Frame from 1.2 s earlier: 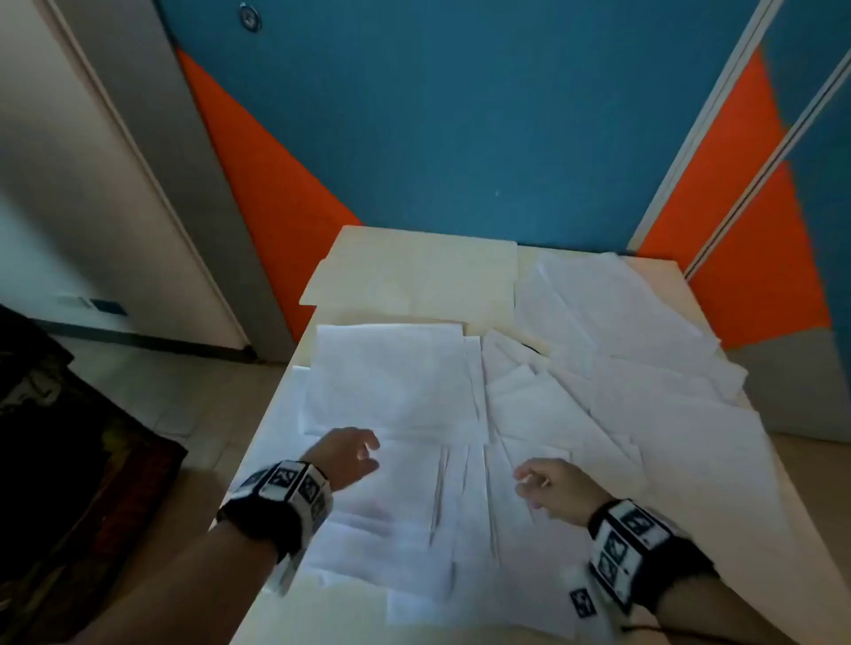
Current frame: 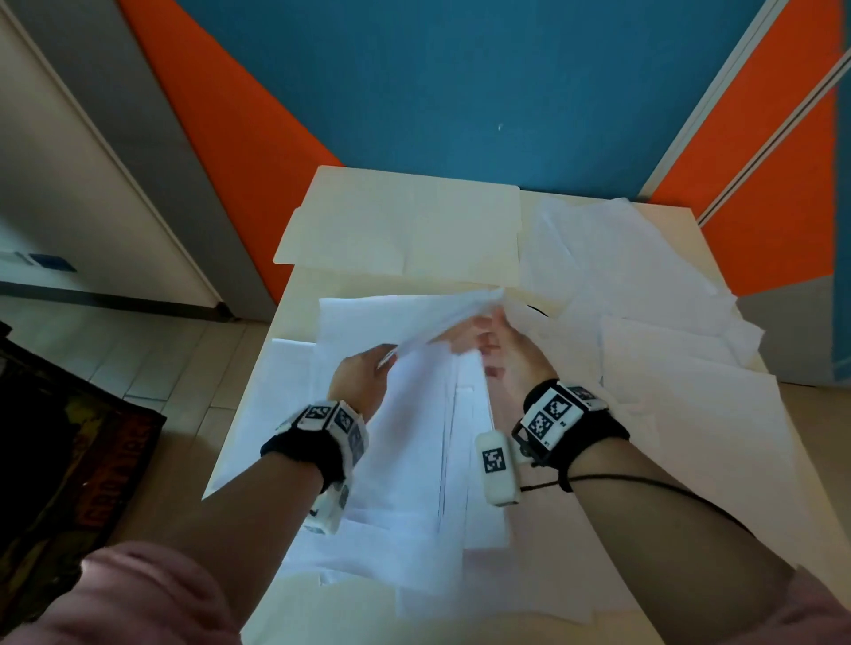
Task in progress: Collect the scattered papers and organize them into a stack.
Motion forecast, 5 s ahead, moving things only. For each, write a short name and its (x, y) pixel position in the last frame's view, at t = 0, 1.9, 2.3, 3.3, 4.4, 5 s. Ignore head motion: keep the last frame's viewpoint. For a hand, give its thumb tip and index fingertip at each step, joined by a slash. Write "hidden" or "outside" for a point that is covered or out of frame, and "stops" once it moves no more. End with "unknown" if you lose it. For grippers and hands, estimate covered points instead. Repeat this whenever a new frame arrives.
stack of white papers: (406, 323) (571, 411) (547, 454) (499, 399) (264, 421) (265, 407)
second bunch of white sheets: (392, 485) (392, 485) (392, 485) (392, 485) (404, 480) (420, 429)
left hand: (389, 354)/(396, 344) (456, 422)/(457, 428) (475, 368)/(469, 377) (446, 407)/(445, 381) (212, 452)/(207, 443) (225, 439)/(216, 435)
right hand: (492, 311)/(467, 321) (615, 431)/(627, 413) (612, 417)/(606, 403) (557, 380)/(549, 355) (413, 434)/(404, 377) (449, 333)/(441, 328)

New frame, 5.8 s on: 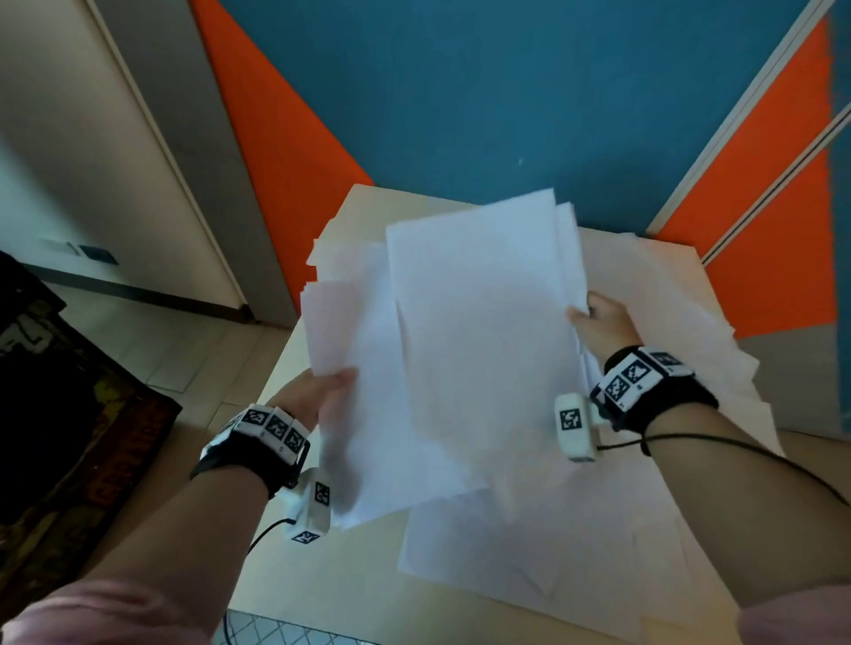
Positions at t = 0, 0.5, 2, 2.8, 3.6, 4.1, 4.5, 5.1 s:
stack of white papers: (366, 386) (430, 420) (335, 410) (320, 422) (363, 395) (483, 408) (529, 422) (743, 444)
third bunch of white sheets: (532, 532) (532, 532) (549, 535) (514, 485) (589, 281) hidden hidden hidden
left hand: (359, 373)/(355, 371) (375, 345)/(403, 386) (297, 419)/(270, 432) (275, 436)/(260, 441) (309, 402)/(293, 402) (409, 390)/(414, 402) (500, 417)/(485, 400) (501, 418)/(494, 406)
right hand: (569, 308)/(560, 306) (495, 380)/(497, 363) (548, 495)/(524, 433) (527, 427)/(500, 395) (634, 266)/(632, 243) (549, 395)/(547, 375) (584, 435)/(558, 402) (798, 466)/(788, 472)

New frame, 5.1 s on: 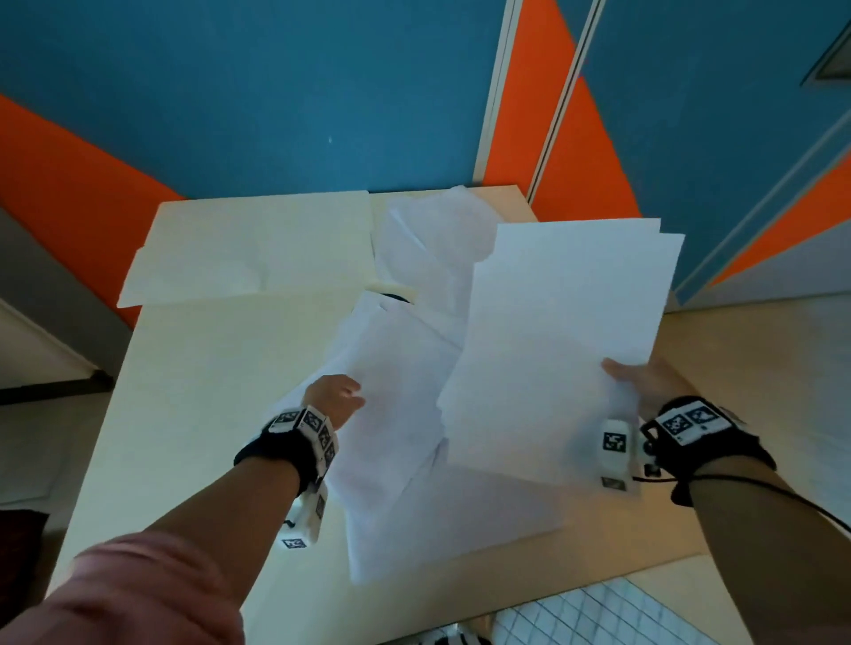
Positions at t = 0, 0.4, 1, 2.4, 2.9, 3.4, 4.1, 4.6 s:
stack of white papers: (556, 348) (577, 336) (572, 341) (626, 336) (648, 339) (694, 345) (679, 362) (677, 362)
fourth bunch of white sheets: (392, 392) (401, 395) (379, 375) hidden hidden hidden hidden hidden
fifth bunch of white sheets: (459, 512) (459, 512) (459, 512) (459, 512) (478, 447) (542, 377) (552, 356) (548, 338)
left hand: (362, 400)/(356, 390) (364, 386)/(314, 359) (323, 351)/(314, 351) (437, 443)/(418, 387) (429, 415)/(417, 388) (519, 373)/(491, 362) (538, 352)/(518, 338) (513, 320)/(497, 321)
right hand: (589, 353)/(595, 358) (630, 346)/(612, 338) (602, 332)/(607, 345) (675, 351)/(680, 333) (702, 359)/(702, 348) (770, 371)/(738, 354) (724, 365)/(716, 367) (725, 363)/(717, 365)

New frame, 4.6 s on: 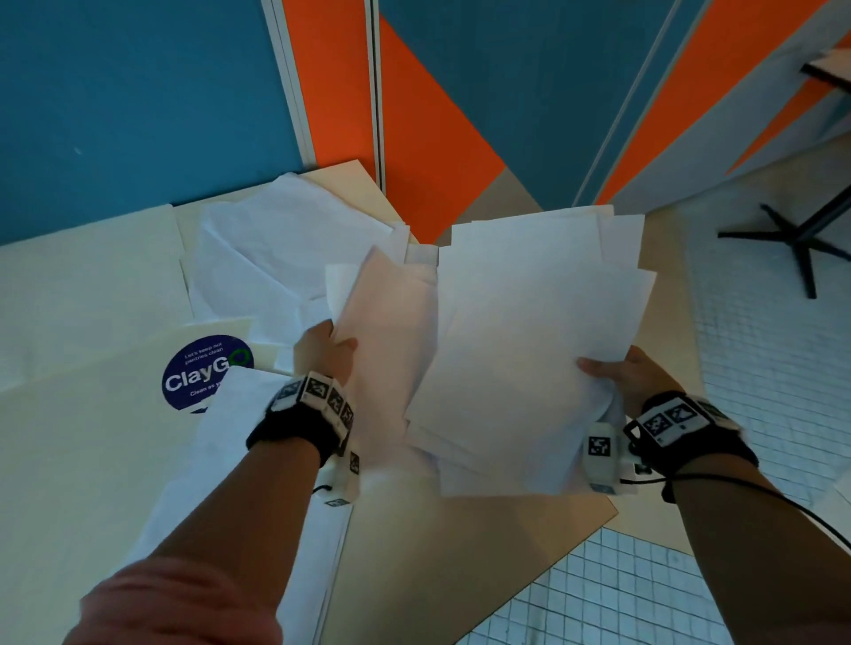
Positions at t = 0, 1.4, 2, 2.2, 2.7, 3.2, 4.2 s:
stack of white papers: (525, 350) (319, 392) (157, 476) (86, 483) outside outside outside
sixth bunch of white sheets: hidden hidden (322, 395) (322, 395) (345, 413) (193, 533) (153, 546)
left hand: (353, 338)/(340, 342) (241, 390)/(246, 381) (90, 497)/(108, 491) outside/(1, 529) outside outside outside
right hand: (563, 349)/(570, 337) (384, 384)/(380, 363) (222, 422)/(231, 397) (273, 408)/(273, 422) (327, 478)/(351, 442) (165, 585)/(206, 558) (251, 496)/(267, 476)

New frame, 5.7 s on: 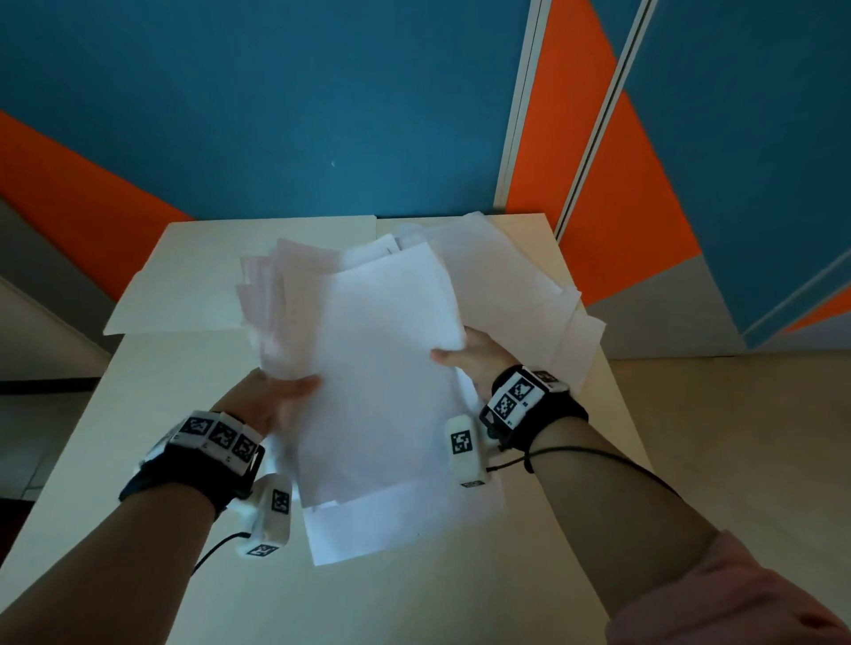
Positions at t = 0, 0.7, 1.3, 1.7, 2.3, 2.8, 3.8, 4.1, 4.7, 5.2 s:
stack of white papers: (372, 392) (322, 371) (322, 367) (343, 367) (290, 360) (344, 389) (273, 354) (271, 348) (268, 363) (288, 375)
seventh bunch of white sheets: (532, 319) (516, 345) (532, 351) (557, 294) (428, 309) hidden hidden hidden hidden hidden
creased white sheet: (479, 259) (479, 259) (479, 259) (479, 259) (479, 259) (479, 259) (431, 283) (431, 280) (363, 250) hidden
left hand: (318, 384)/(318, 377) (261, 366)/(260, 360) (268, 357)/(266, 352) (288, 352)/(281, 348) (303, 352)/(298, 344) (295, 356)/(314, 357) (213, 349)/(217, 346) (214, 344)/(217, 338) (225, 349)/(226, 347) (212, 373)/(223, 377)
right hand: (428, 355)/(428, 338) (526, 359)/(574, 339) (594, 357)/(585, 353) (645, 309)/(659, 283) (482, 316)/(498, 303) (392, 365)/(400, 344) (440, 301)/(501, 299) (443, 310)/(464, 305) (384, 277)/(391, 281) (336, 365)/(346, 353)

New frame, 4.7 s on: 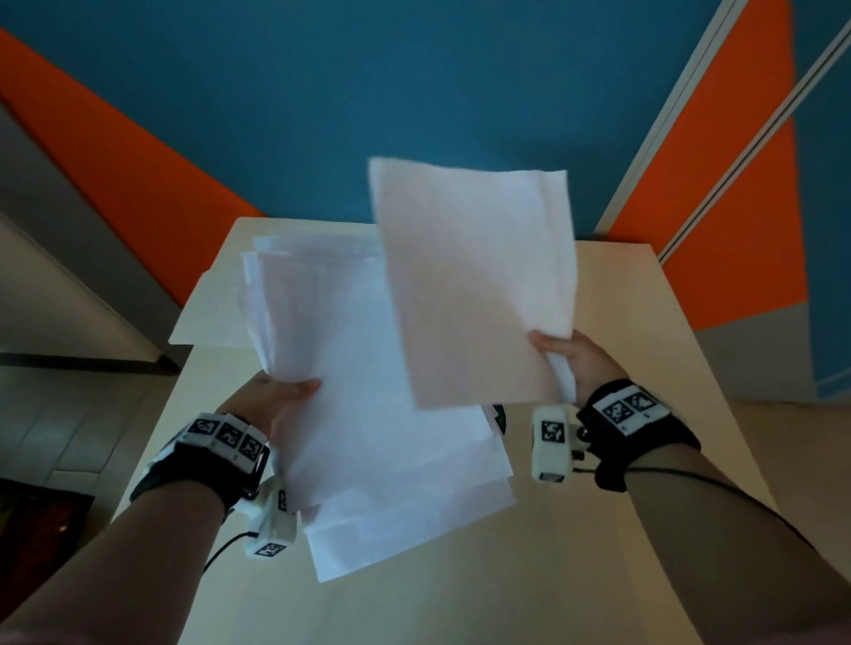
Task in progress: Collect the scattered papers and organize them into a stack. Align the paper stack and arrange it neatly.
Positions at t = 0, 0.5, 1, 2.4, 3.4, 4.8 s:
stack of white papers: (366, 406) (395, 427) (419, 479) (479, 407) (473, 434) (474, 481)
left hand: (321, 387)/(320, 382) (307, 415)/(314, 417) (368, 454)/(359, 423) (394, 443)/(386, 401) (389, 439)/(372, 386) (298, 366)/(335, 365)
right hand: (527, 329)/(520, 327) (462, 428)/(463, 408) (488, 446)/(480, 429) (578, 413)/(608, 396) (564, 442)/(590, 383) (624, 470)/(577, 373)

